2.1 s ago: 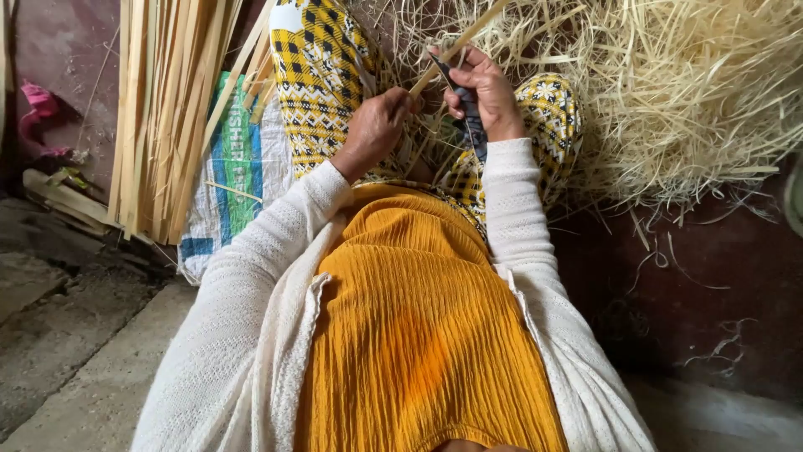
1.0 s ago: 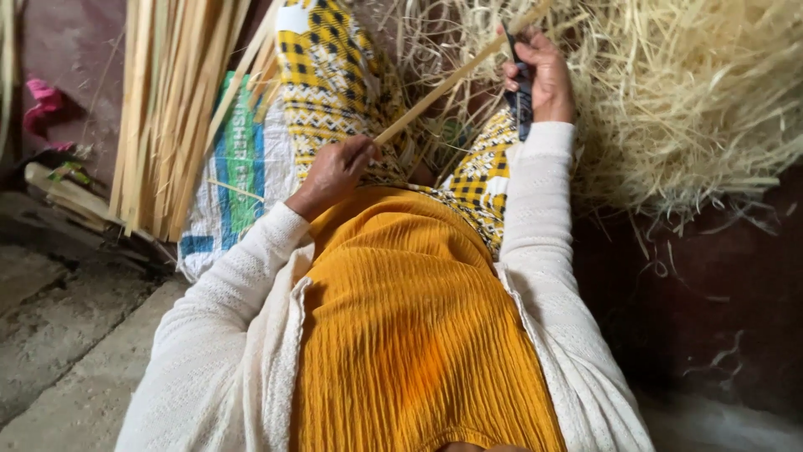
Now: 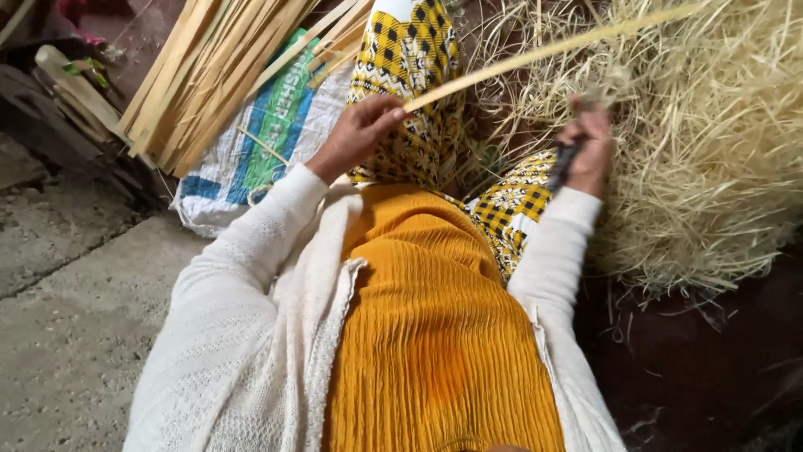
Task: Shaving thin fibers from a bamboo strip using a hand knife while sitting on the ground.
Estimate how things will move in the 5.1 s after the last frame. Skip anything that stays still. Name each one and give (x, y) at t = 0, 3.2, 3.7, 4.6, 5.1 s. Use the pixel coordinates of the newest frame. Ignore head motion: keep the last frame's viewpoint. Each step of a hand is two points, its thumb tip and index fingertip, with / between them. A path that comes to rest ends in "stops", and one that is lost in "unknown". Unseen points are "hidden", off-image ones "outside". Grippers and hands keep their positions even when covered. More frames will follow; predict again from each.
knife with dark cloth-wrapped handle: (567, 156) (517, 155) (538, 154) (527, 167) (527, 167)
thin yellow bamboo strip: (540, 54) (232, 45) stops
thin yellow bamboo strip: hidden hidden (561, 96) (561, 112) (532, 117)
left hand: (400, 114)/(408, 116) outside (486, 126)/(483, 135) (526, 127)/(524, 131) (523, 132)/(526, 115)
right hand: (585, 106)/(591, 84) (534, 120)/(536, 114) (540, 121)/(540, 106) (529, 133)/(537, 102) (528, 132)/(538, 109)

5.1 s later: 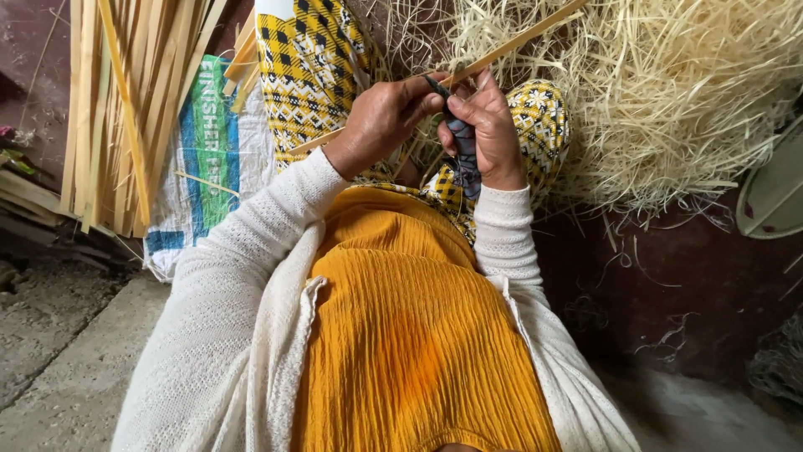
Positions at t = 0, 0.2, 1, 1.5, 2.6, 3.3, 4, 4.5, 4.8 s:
knife with dark cloth-wrapped handle: (460, 134) (462, 135) (478, 124) (484, 117) (511, 116) (479, 117) (506, 92) (508, 80) (548, 83)
thin yellow bamboo strip: (449, 79) (449, 80) (441, 86) (427, 92) (437, 47) (474, 56) (455, 76) (439, 80) (441, 92)
left hand: (442, 100)/(445, 76) (444, 101)/(432, 103) (419, 107)/(393, 133) (395, 122)/(370, 148) (401, 89)/(401, 101) (439, 87)/(434, 96) (398, 125)/(395, 140) (371, 140)/(369, 151) (345, 152)/(347, 165)
right hand: (449, 98)/(455, 67) (449, 98)/(452, 75) (471, 87)/(471, 67) (477, 73)/(473, 54) (509, 68)/(510, 37) (467, 81)/(464, 63) (504, 54)/(504, 31) (509, 42)/(511, 25) (559, 33)/(561, 20)

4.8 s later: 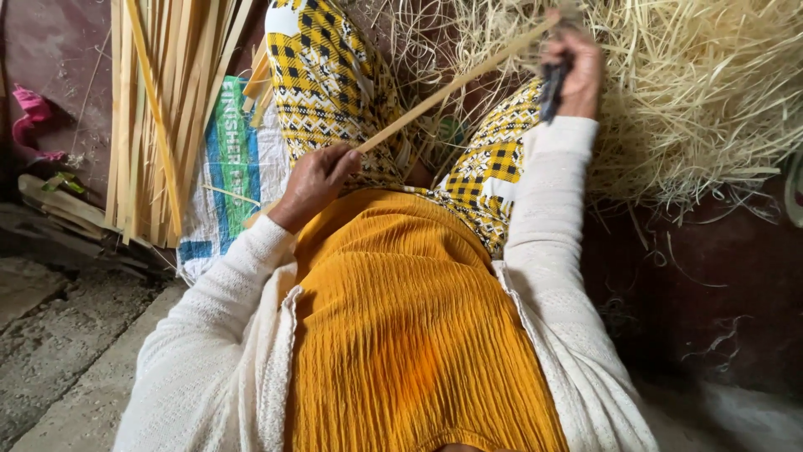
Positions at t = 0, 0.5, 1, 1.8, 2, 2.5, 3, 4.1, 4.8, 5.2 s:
knife with dark cloth-wrapped handle: (555, 75) (516, 110) (451, 141) (465, 156) (471, 152) (496, 126) (521, 108) (480, 142) (502, 129) (516, 121)
thin yellow bamboo strip: (445, 92) (441, 62) (450, 72) (478, 91) (486, 87) (463, 90) (444, 100) (481, 46) (487, 63) (480, 79)
left hand: (353, 154)/(357, 167) (400, 112)/(406, 119) (415, 108)/(424, 100) (436, 121)/(434, 127) (439, 117)/(436, 125) (414, 121)/(412, 131) (383, 139)/(379, 149) (443, 92)/(448, 96) (442, 114)/(445, 119) (420, 138)/(424, 145)
right hand: (561, 24)/(563, 12) (519, 62)/(520, 44) (438, 106)/(434, 77) (448, 120)/(462, 109) (456, 117)/(463, 104) (485, 93)/(489, 80) (517, 71)/(517, 55) (472, 105)/(472, 69) (494, 97)/(494, 77) (509, 85)/(511, 64)

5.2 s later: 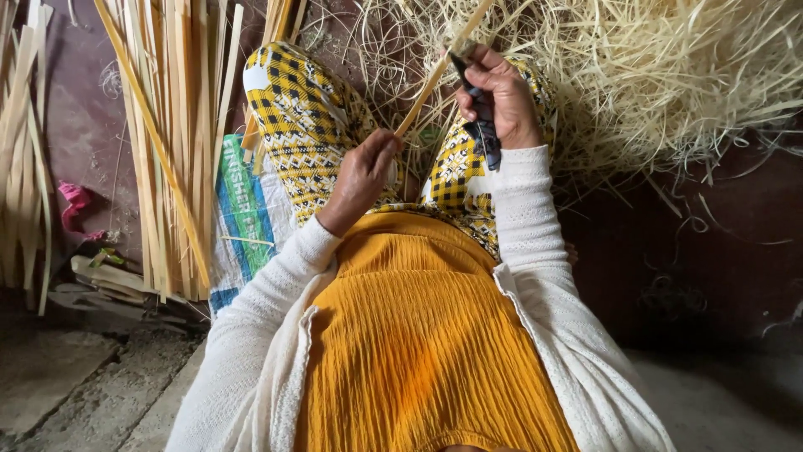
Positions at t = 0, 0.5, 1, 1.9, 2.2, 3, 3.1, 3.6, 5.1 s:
knife with dark cloth-wrapped handle: (482, 109) (488, 92) (521, 56) (434, 127) (430, 135) (443, 115) (442, 114) (483, 92) (452, 142)
thin yellow bamboo strip: (435, 78) (426, 88) (428, 86) (417, 50) (418, 53) (427, 59) (422, 63) (410, 105) (400, 47)
left hand: (393, 145)/(400, 153) (380, 158)/(388, 165) (364, 167)/(371, 176) (392, 100)/(404, 106) (396, 101)/(394, 121) (398, 113)/(396, 130) (397, 115)/(394, 134) (374, 153)/(375, 167) (418, 102)/(384, 48)
right hand: (465, 77)/(462, 57) (480, 53)/(475, 33) (515, 12)/outside (416, 95)/(412, 66) (406, 104)/(404, 79) (424, 87)/(423, 76) (425, 86)/(426, 75) (470, 57)/(467, 39) (422, 110)/(414, 69)

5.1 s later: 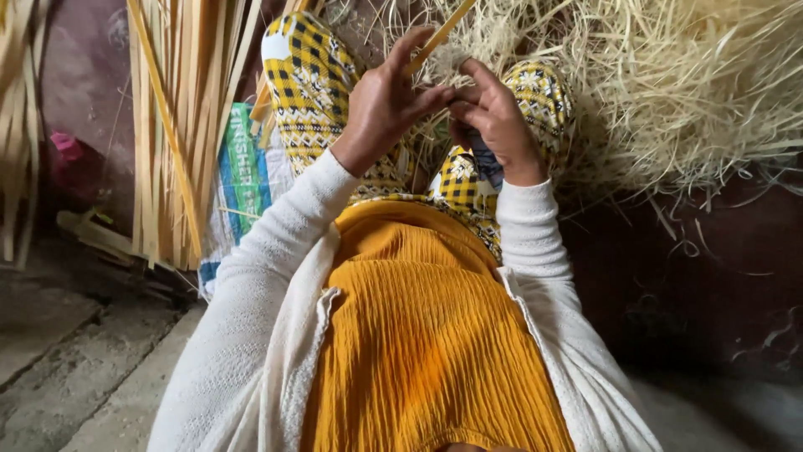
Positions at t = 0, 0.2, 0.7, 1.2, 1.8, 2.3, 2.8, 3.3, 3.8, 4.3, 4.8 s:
knife with dark cloth-wrapped handle: (478, 141) (472, 144) (505, 138) (500, 132) (466, 137) (473, 132) (495, 116) (514, 101) (521, 89) (549, 73) (490, 106)
thin yellow bamboo strip: (439, 35) (440, 38) (387, 17) (428, 33) (470, 63) (459, 74) (446, 90) (434, 101) (427, 105) (416, 115) (387, 47)
left hand: (449, 95)/(423, 34) (441, 82)/(427, 47) (390, 40)/(392, 40) (401, 69)/(413, 82) (439, 103)/(444, 98) (442, 106)/(440, 89) (420, 122)/(411, 142) (393, 146)/(382, 168) (371, 160)/(367, 173) (351, 174)/(340, 190) (369, 97)/(376, 104)
right hand: (453, 104)/(450, 61) (446, 112)/(437, 73) (499, 97)/(487, 75) (488, 91)/(484, 45) (444, 101)/(440, 75) (450, 97)/(449, 78) (479, 78)/(479, 60) (499, 62)/(499, 46) (511, 49)/(508, 33) (543, 29)/(537, 14) (476, 50)/(476, 9)

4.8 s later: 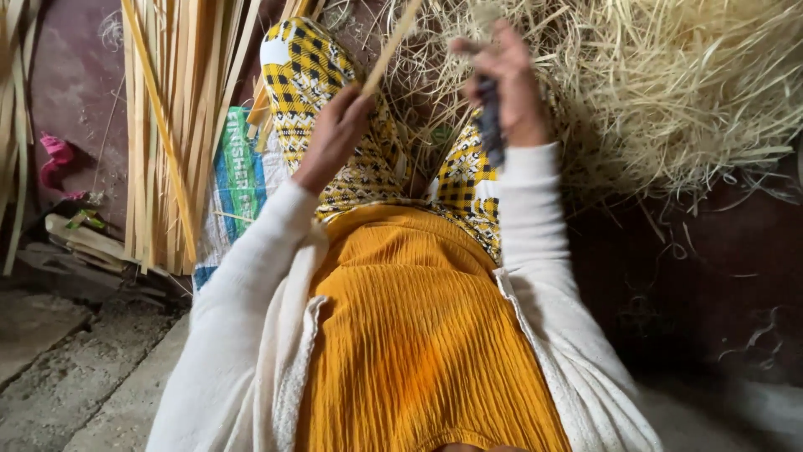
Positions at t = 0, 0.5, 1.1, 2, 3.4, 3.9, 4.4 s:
knife with dark cloth-wrapped handle: (489, 110) (456, 119) (458, 116) (493, 91) (457, 125) (452, 130) (451, 130)
thin yellow bamboo strip: (389, 50) (437, 39) (443, 39) (446, 79) (438, 40) (450, 43) (452, 46)
left hand: (370, 100)/(377, 107) (420, 67)/(423, 80) (425, 79)/(431, 86) (407, 136)/(413, 144) (411, 86)/(417, 95) (425, 85)/(432, 85) (427, 88)/(424, 97)
right hand: (477, 55)/(477, 14) (437, 83)/(434, 71) (444, 77)/(441, 62) (493, 48)/(493, 37) (440, 85)/(436, 59) (435, 88)/(433, 64) (436, 88)/(432, 72)

